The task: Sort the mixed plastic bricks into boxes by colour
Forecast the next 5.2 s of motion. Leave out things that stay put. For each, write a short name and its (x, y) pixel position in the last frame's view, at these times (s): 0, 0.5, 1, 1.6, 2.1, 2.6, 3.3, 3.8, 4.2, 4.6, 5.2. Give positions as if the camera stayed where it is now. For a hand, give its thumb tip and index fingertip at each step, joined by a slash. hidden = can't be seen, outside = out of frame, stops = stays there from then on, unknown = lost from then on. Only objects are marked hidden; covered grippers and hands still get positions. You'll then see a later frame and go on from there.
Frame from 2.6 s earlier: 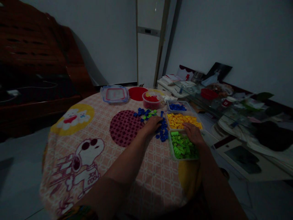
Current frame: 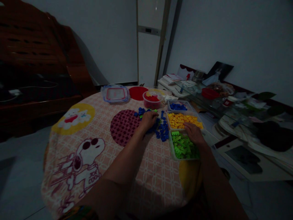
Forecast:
left hand: (156, 117)/(159, 116) (153, 119)/(156, 119) (159, 121)/(159, 123) (169, 123)/(172, 123) (158, 116)/(161, 116) (159, 123)/(160, 124) (168, 125)/(171, 123) (171, 128)/(175, 127) (145, 121)/(147, 120) (141, 124)/(145, 121) (169, 130)/(173, 129)

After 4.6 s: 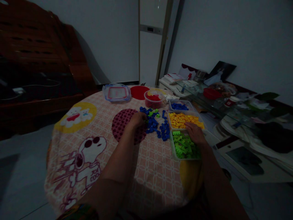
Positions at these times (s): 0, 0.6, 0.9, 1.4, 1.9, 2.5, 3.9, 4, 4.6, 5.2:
left hand: (143, 123)/(147, 121) (171, 130)/(174, 129) (177, 135)/(180, 134) (142, 115)/(145, 114) (141, 117)/(142, 116) (155, 116)/(156, 115) (145, 123)/(150, 121) (146, 122)/(150, 121) (148, 121)/(149, 121) (179, 134)/(182, 134)

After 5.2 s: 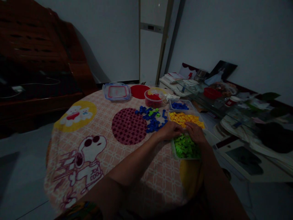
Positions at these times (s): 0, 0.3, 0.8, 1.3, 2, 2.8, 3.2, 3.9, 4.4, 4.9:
left hand: (179, 134)/(182, 133) (169, 122)/(172, 120) (147, 115)/(148, 113) (148, 115)/(150, 114) (147, 116)/(149, 114) (162, 117)/(164, 117) (177, 128)/(180, 128) (152, 118)/(153, 118) (155, 116)/(156, 114) (180, 130)/(182, 129)

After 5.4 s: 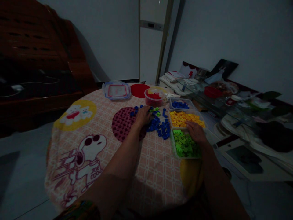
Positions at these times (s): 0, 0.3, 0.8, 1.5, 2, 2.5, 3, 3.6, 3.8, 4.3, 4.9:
left hand: (151, 114)/(152, 108) (150, 114)/(151, 113) (150, 114)/(150, 114) (178, 124)/(179, 125) (160, 116)/(161, 111) (152, 115)/(154, 111) (150, 114)/(153, 111) (176, 125)/(179, 123) (182, 130)/(187, 128) (154, 114)/(156, 108) (144, 110)/(146, 109)

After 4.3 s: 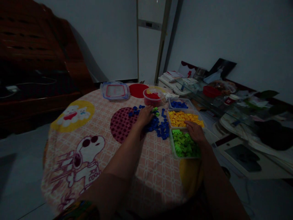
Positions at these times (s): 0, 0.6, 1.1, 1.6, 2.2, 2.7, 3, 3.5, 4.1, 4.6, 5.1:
left hand: (153, 115)/(155, 108) (143, 110)/(145, 109) (148, 109)/(148, 110) (179, 126)/(179, 127) (152, 114)/(150, 114) (150, 113)/(149, 113) (165, 116)/(167, 115) (179, 127)/(181, 127) (149, 116)/(149, 117) (149, 116)/(150, 118) (156, 115)/(159, 115)

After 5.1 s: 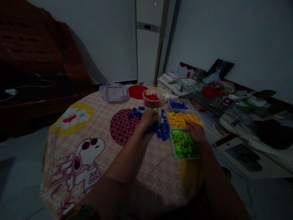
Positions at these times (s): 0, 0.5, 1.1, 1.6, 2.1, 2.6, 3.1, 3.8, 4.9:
left hand: (156, 116)/(158, 116) (156, 120)/(157, 122) (170, 121)/(173, 122) (157, 115)/(159, 110) (153, 113)/(153, 109) (154, 112)/(152, 111) unknown
right hand: (189, 125)/(184, 122) (189, 125)/(183, 122) (189, 125)/(183, 122) (189, 125)/(183, 122) (189, 125)/(183, 122) (189, 125)/(183, 122) (189, 125)/(184, 121) (192, 122)/(190, 121) (191, 125)/(189, 126)

